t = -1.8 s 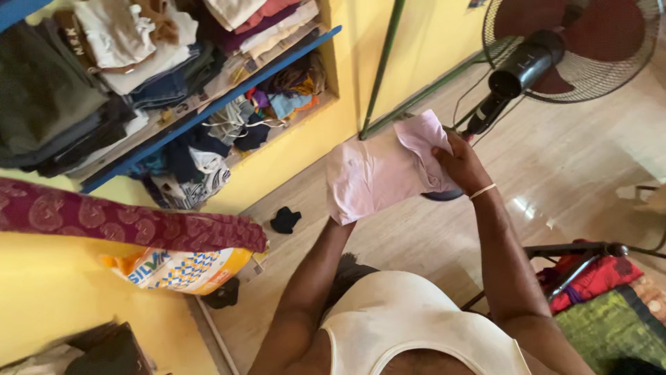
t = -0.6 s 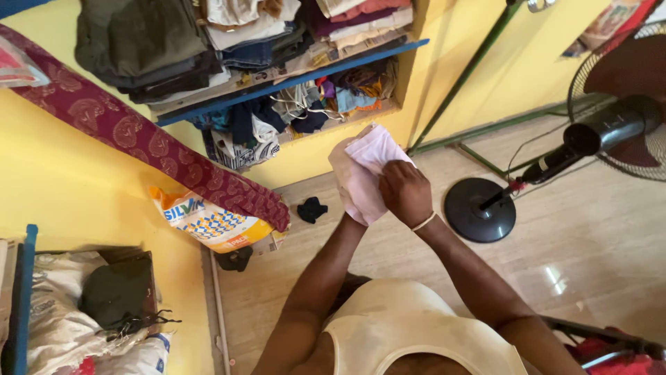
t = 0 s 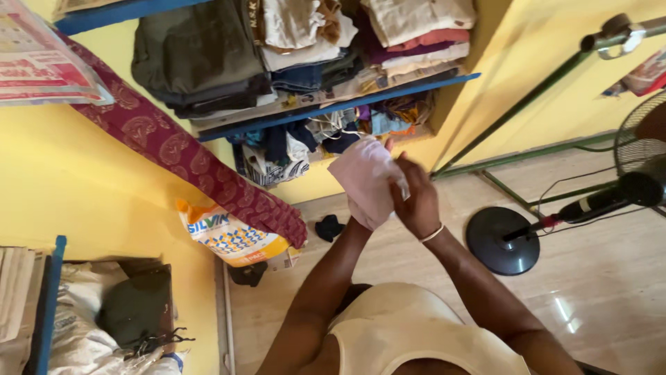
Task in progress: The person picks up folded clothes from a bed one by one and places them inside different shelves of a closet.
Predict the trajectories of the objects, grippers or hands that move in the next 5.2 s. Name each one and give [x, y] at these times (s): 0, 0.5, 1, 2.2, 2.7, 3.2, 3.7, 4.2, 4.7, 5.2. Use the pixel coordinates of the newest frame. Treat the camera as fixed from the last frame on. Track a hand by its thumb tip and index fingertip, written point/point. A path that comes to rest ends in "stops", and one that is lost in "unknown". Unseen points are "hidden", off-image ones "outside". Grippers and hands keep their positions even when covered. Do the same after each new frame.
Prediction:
pale pink folded cloth: [368, 179] [312, 146] [355, 103] [289, 26] [286, 39] [300, 33] [288, 6] hidden hidden hidden
left hand: [390, 163]/[383, 140] [331, 126]/[334, 113] [343, 82]/[321, 61] [276, 3]/outside [284, 16]/[278, 5] [288, 21]/[287, 19] [386, 149]/[403, 113] [528, 340]/[584, 325] outside outside
right hand: [392, 182]/[396, 160] [334, 151]/[346, 120] [369, 104]/[344, 95] [314, 2]/outside [293, 27]/[300, 12] [316, 60]/[323, 39] [431, 162]/[444, 152] outside outside outside

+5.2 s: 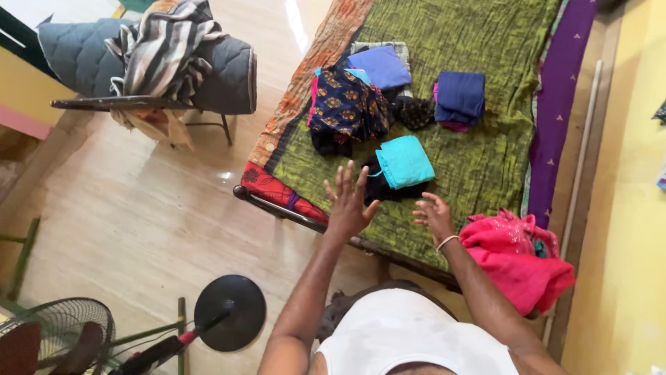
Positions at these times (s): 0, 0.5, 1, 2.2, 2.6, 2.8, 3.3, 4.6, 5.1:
bundle of black clothes: [383, 186] [383, 186] [383, 186] [357, 185] [353, 180] [357, 182] [348, 106] [350, 124] [354, 120]
turquoise folded garment: [405, 161] [405, 161] [405, 161] [383, 162] [377, 155] [373, 152] [320, 116] [318, 147] [325, 146]
left hand: [378, 202]/[365, 167] [401, 195]/[398, 162] [377, 180]/[367, 158] [360, 161]/[350, 146] [355, 152]/[345, 139] [358, 145]/[350, 140] [325, 108]/[339, 99] [344, 132]/[354, 107] [336, 126]/[349, 108]
right hand: [420, 202]/[422, 192] [415, 176]/[420, 169] [401, 145]/[415, 137] [382, 142]/[388, 142] [376, 133]/[390, 134] [373, 134]/[380, 131] [361, 115]/[345, 100] [349, 162]/[348, 107] [351, 158]/[350, 105]

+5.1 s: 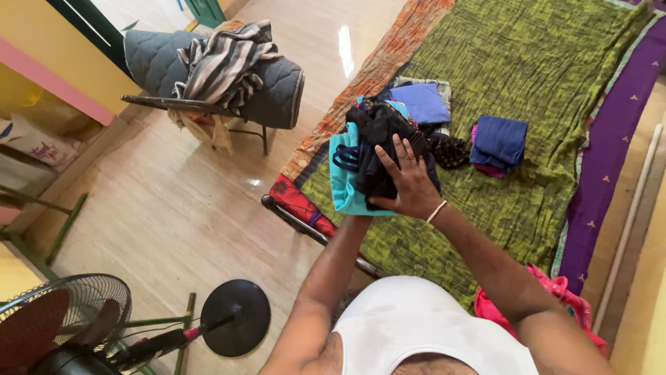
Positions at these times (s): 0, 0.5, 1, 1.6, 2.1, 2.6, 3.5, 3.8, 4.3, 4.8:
bundle of black clothes: [383, 156] [390, 152] [386, 144] [397, 145] [416, 141] [379, 169] [345, 206] [321, 243] [275, 329] outside
turquoise folded garment: [348, 182] [351, 185] [355, 182] [367, 187] [391, 214] [412, 243] stops
left hand: [362, 163]/[379, 145] [350, 169]/[367, 150] [348, 169]/[366, 152] [349, 174]/[368, 160] [343, 185]/[356, 180] [354, 167]/[372, 155] [313, 219]/[329, 202] [284, 262]/[300, 241] outside outside
right hand: [372, 203]/[378, 148] [377, 192]/[373, 148] [386, 166]/[371, 147] [404, 156]/[388, 141] [424, 155]/[406, 139] [361, 209]/[348, 179] [395, 192]/[364, 194] [355, 244]/[329, 243] [276, 366]/[260, 358] outside

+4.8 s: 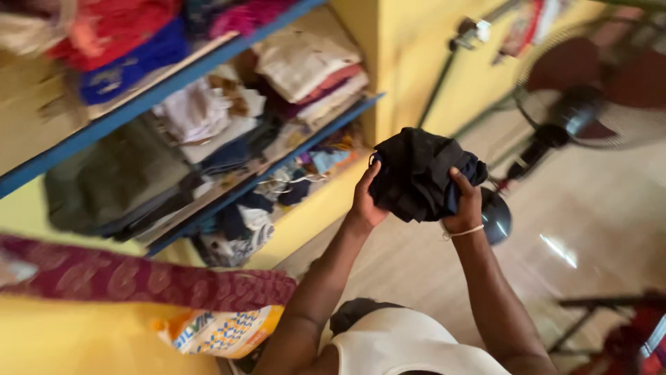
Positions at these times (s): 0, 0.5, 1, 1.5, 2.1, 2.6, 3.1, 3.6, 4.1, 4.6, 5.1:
bundle of black clothes: [423, 175] [312, 151] [220, 153] [63, 85] [31, 37] [48, 43] [48, 43] hidden hidden hidden hidden
left hand: [375, 161]/[399, 150] [246, 188]/[254, 175] [138, 201]/[142, 190] outside outside outside [281, 172]/[280, 130] [568, 332]/[624, 319] outside outside outside
right hand: [452, 170]/[449, 154] [306, 148]/[320, 106] [198, 171]/[171, 141] outside outside [21, 90]/outside [371, 183]/[373, 169] outside outside outside outside

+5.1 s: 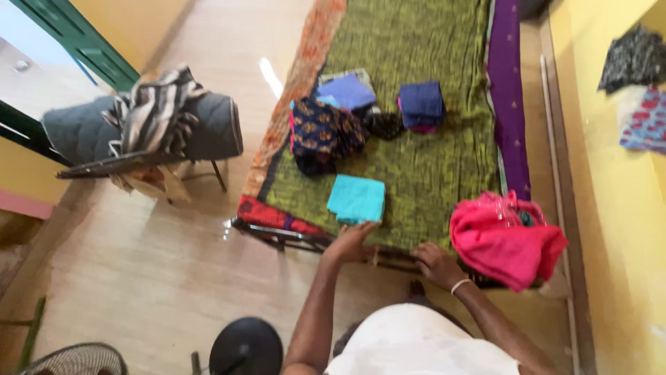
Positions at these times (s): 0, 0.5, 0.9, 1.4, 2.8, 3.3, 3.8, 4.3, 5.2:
navy blue folded garment: [421, 103] [421, 103] [421, 103] [421, 103] [421, 103] [417, 116] [416, 116] [410, 119] [340, 124]
left hand: [376, 251]/[377, 221] [396, 218]/[394, 197] [385, 192]/[383, 173] [367, 185]/[368, 168] [390, 139]/[388, 129] [376, 141]/[375, 136] [380, 134]/[379, 127] [383, 120]/[381, 114] [314, 77]/[330, 72]
right hand: [419, 264]/[413, 253] [430, 225]/[425, 213] [413, 206]/[408, 197] [390, 163]/[387, 152] [403, 74]/[409, 51] [405, 85]/[405, 64] [407, 87]/[403, 61] [408, 71]/[405, 66] [336, 118]/[335, 97]

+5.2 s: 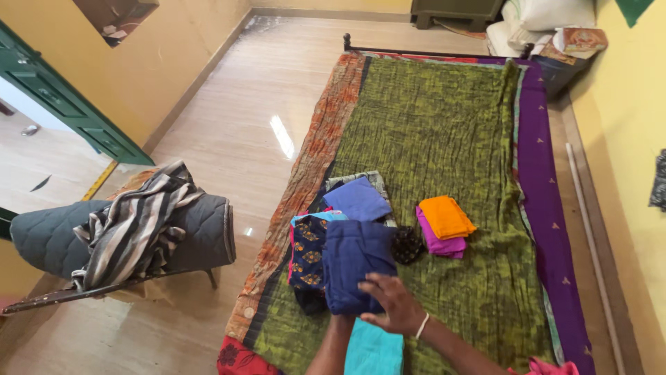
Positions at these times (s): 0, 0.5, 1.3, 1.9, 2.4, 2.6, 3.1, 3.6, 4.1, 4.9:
navy blue folded garment: [359, 266] [366, 276] [349, 257] [356, 259] [360, 254] [358, 253] [375, 246] [338, 282] [306, 342] outside
orange folded cloth: [446, 217] [446, 217] [446, 217] [446, 220] [441, 215] [453, 200] [408, 215] [363, 268] [340, 311] hidden
left hand: [338, 253]/[357, 241] [349, 262]/[368, 250] [342, 242]/[354, 233] [341, 239]/[351, 233] [344, 235]/[352, 229] [346, 235]/[354, 227] [378, 236]/[386, 223] [358, 295]/[364, 273] outside/[310, 343] outside
right hand: [364, 318]/[364, 286] [375, 297]/[374, 270] [426, 208]/[444, 190] [426, 216]/[445, 197] [422, 209]/[433, 194] [445, 193]/[453, 185] [426, 237]/[436, 209] [404, 337]/[395, 294] outside outside

